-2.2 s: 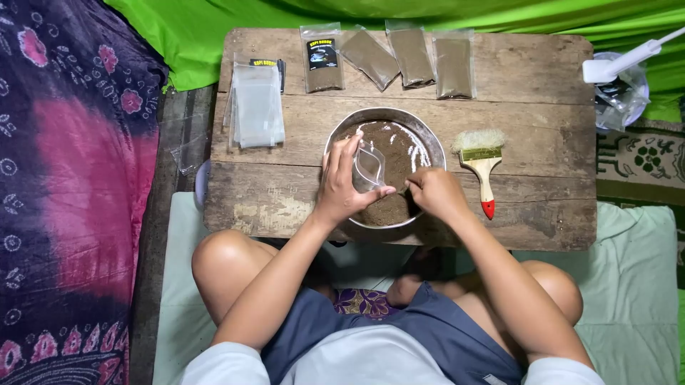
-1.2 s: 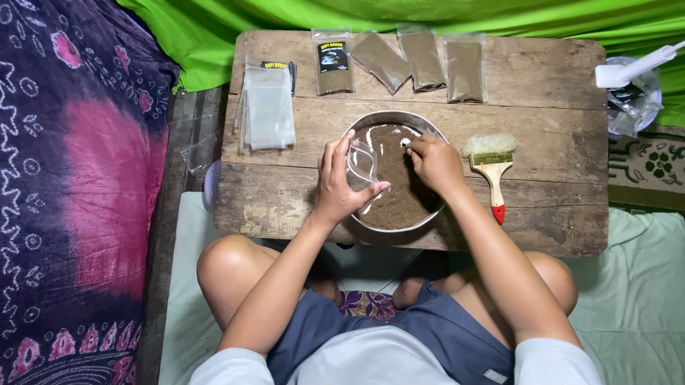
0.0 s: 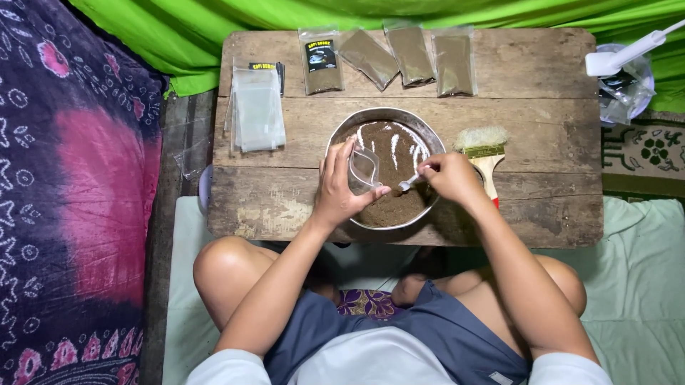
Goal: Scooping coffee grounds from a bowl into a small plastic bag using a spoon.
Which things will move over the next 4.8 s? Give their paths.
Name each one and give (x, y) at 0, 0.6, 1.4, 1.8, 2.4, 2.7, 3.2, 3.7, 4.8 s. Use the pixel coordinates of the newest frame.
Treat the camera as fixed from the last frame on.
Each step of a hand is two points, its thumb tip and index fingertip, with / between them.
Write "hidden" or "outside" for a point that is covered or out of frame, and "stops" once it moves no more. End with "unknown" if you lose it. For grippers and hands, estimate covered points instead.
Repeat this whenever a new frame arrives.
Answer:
small clear plastic bag: (365, 169) (371, 172) (390, 177) (394, 177) (378, 176) (377, 177) (393, 181) (407, 187) (376, 211)
small white plastic spoon: (412, 180) (404, 190) (444, 161) (408, 171) (413, 181) (413, 178) (450, 165) (414, 184) (423, 171)
left hand: (391, 190)/(357, 136) (397, 194)/(366, 138) (407, 198)/(386, 141) (408, 202)/(390, 144) (402, 200)/(372, 140) (401, 200)/(373, 142) (412, 208)/(391, 148) (415, 204)/(404, 155) (401, 209)/(372, 186)
right hand: (424, 173)/(419, 170) (407, 185)/(404, 186) (467, 148)/(459, 148) (426, 171)/(419, 170) (417, 177)/(415, 177) (423, 172)/(419, 169) (473, 151)/(464, 150) (428, 186)/(422, 183) (435, 167)/(432, 164)

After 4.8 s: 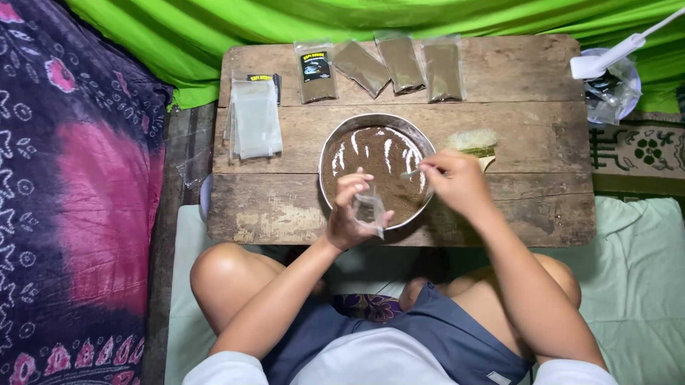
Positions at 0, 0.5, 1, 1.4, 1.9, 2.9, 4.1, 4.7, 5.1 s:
small clear plastic bag: (368, 212) (368, 209) (363, 203) (366, 201) (363, 201) (365, 190) (366, 186) (373, 188) (378, 189)
small white plastic spoon: (413, 172) (393, 192) (410, 185) (392, 195) (394, 189) (417, 165) (406, 178) (418, 163) (390, 179)
left hand: (393, 209)/(363, 187) (392, 210)/(363, 184) (385, 206)/(356, 176) (388, 205)/(359, 172) (386, 206)/(356, 172) (385, 205)/(363, 159) (387, 202)/(362, 155) (392, 205)/(370, 159) (394, 207)/(375, 159)
right hand: (424, 168)/(422, 165) (399, 188)/(395, 186) (417, 179)/(413, 178) (399, 191)/(396, 189) (401, 186)/(396, 184) (436, 153)/(428, 153) (410, 173)/(406, 172) (439, 152)/(431, 152) (405, 179)/(398, 180)

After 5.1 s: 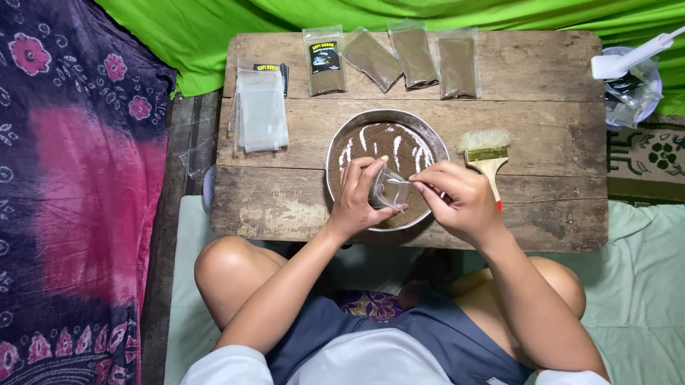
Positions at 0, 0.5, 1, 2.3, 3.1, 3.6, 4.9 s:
small clear plastic bag: (389, 189) (381, 223) (396, 251) (354, 185) (374, 189) (382, 188) (375, 181)
small white plastic spoon: (402, 182) (452, 158) (450, 157) (407, 188) (423, 174) (399, 181) (426, 162)
left hand: (404, 208)/(387, 158) (409, 242)/(382, 192) (419, 265)/(400, 215) (386, 195)/(346, 159) (397, 204)/(368, 158) (399, 203)/(377, 156) (394, 198)/(368, 153)
right hand: (419, 183)/(411, 183) (480, 157)/(473, 156) (475, 154)/(468, 156) (415, 182)/(410, 181) (443, 162)/(435, 163) (414, 184)/(410, 184) (445, 152)/(438, 153)

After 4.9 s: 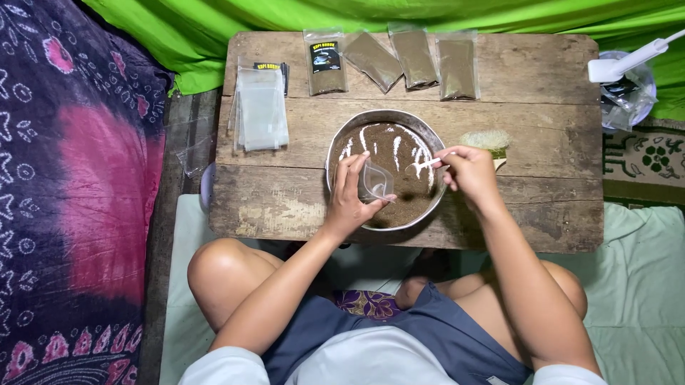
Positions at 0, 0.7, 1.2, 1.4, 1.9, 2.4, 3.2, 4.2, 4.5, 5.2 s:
small clear plastic bag: (377, 182) (385, 185) (384, 183) (384, 183) (366, 186) (366, 184) (359, 184) (358, 180) (362, 181) (365, 181)
small white plastic spoon: (427, 164) (396, 178) (395, 179) (394, 186) (415, 178) (384, 210) (412, 185) (414, 172) (420, 159) (413, 190)
left hand: (396, 198)/(370, 154) (394, 202)/(381, 155) (395, 200)/(380, 153) (393, 199)/(380, 154) (387, 198)/(361, 157) (388, 199)/(359, 156) (387, 197)/(354, 155) (385, 194)/(350, 151) (390, 195)/(355, 152) (392, 196)/(359, 152)
right hand: (446, 153)/(439, 154) (409, 179)/(402, 178) (409, 181)/(403, 181) (406, 186)/(402, 185) (425, 171)/(421, 172) (394, 214)/(391, 211) (416, 181)/(414, 179) (417, 172)/(416, 170) (427, 163)/(425, 161) (419, 183)/(415, 187)

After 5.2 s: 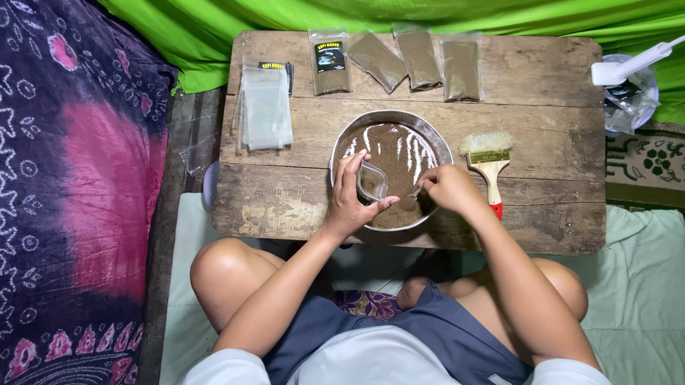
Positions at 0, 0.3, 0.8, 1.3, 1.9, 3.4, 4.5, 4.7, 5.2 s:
small clear plastic bag: (371, 182) (372, 183) (377, 185) (395, 191) (371, 186) (391, 186) (379, 183) (370, 181) (379, 183)
small white plastic spoon: (417, 191) (408, 198) (421, 181) (429, 177) (437, 162) (399, 187) (445, 154) (425, 176) (413, 186)
left hand: (398, 198)/(366, 153) (398, 200)/(368, 154) (400, 203)/(372, 155) (409, 207)/(392, 161) (394, 189)/(369, 152) (401, 203)/(394, 157) (398, 198)/(376, 152) (392, 195)/(366, 150) (400, 200)/(378, 152)
right hand: (424, 184)/(420, 189) (416, 193)/(414, 194) (435, 171)/(428, 173) (446, 168)/(439, 164) (458, 155)/(452, 156) (413, 193)/(407, 191) (471, 149)/(463, 150) (434, 169)/(431, 168) (418, 182)/(415, 181)

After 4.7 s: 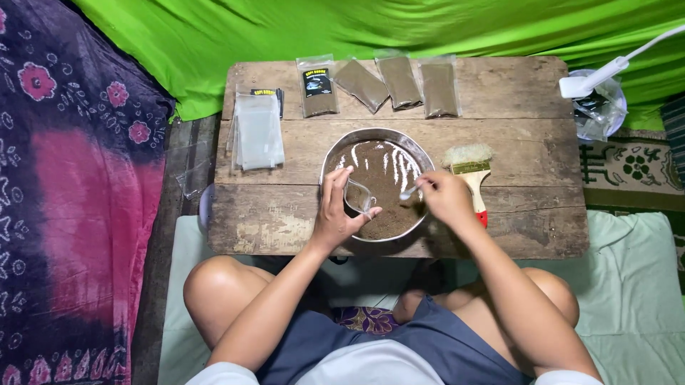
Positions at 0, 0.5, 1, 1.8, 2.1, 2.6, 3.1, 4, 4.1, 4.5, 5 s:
small clear plastic bag: (358, 197) (367, 198) (375, 200) (378, 205) (387, 206) (385, 206) (373, 195) stops
small white plastic spoon: (412, 190) (401, 201) (428, 178) (384, 196) (386, 207) (386, 205) (410, 180) (397, 199) (403, 198) (417, 178) (416, 168)
left hand: (379, 209)/(352, 167) (388, 213)/(364, 169) (394, 218)/(374, 172) (387, 218)/(382, 177) (388, 221)/(387, 181) (386, 222)/(383, 180) (389, 210)/(367, 169) stops
right hand: (420, 183)/(417, 182) (405, 196)/(403, 196) (447, 164)/(439, 165) (400, 205)/(393, 201) (397, 214)/(393, 210) (396, 207)/(392, 205) (422, 174)/(419, 173) (404, 193)/(400, 193) (412, 188)/(405, 190) (431, 168)/(422, 169) (439, 162)/(430, 162)

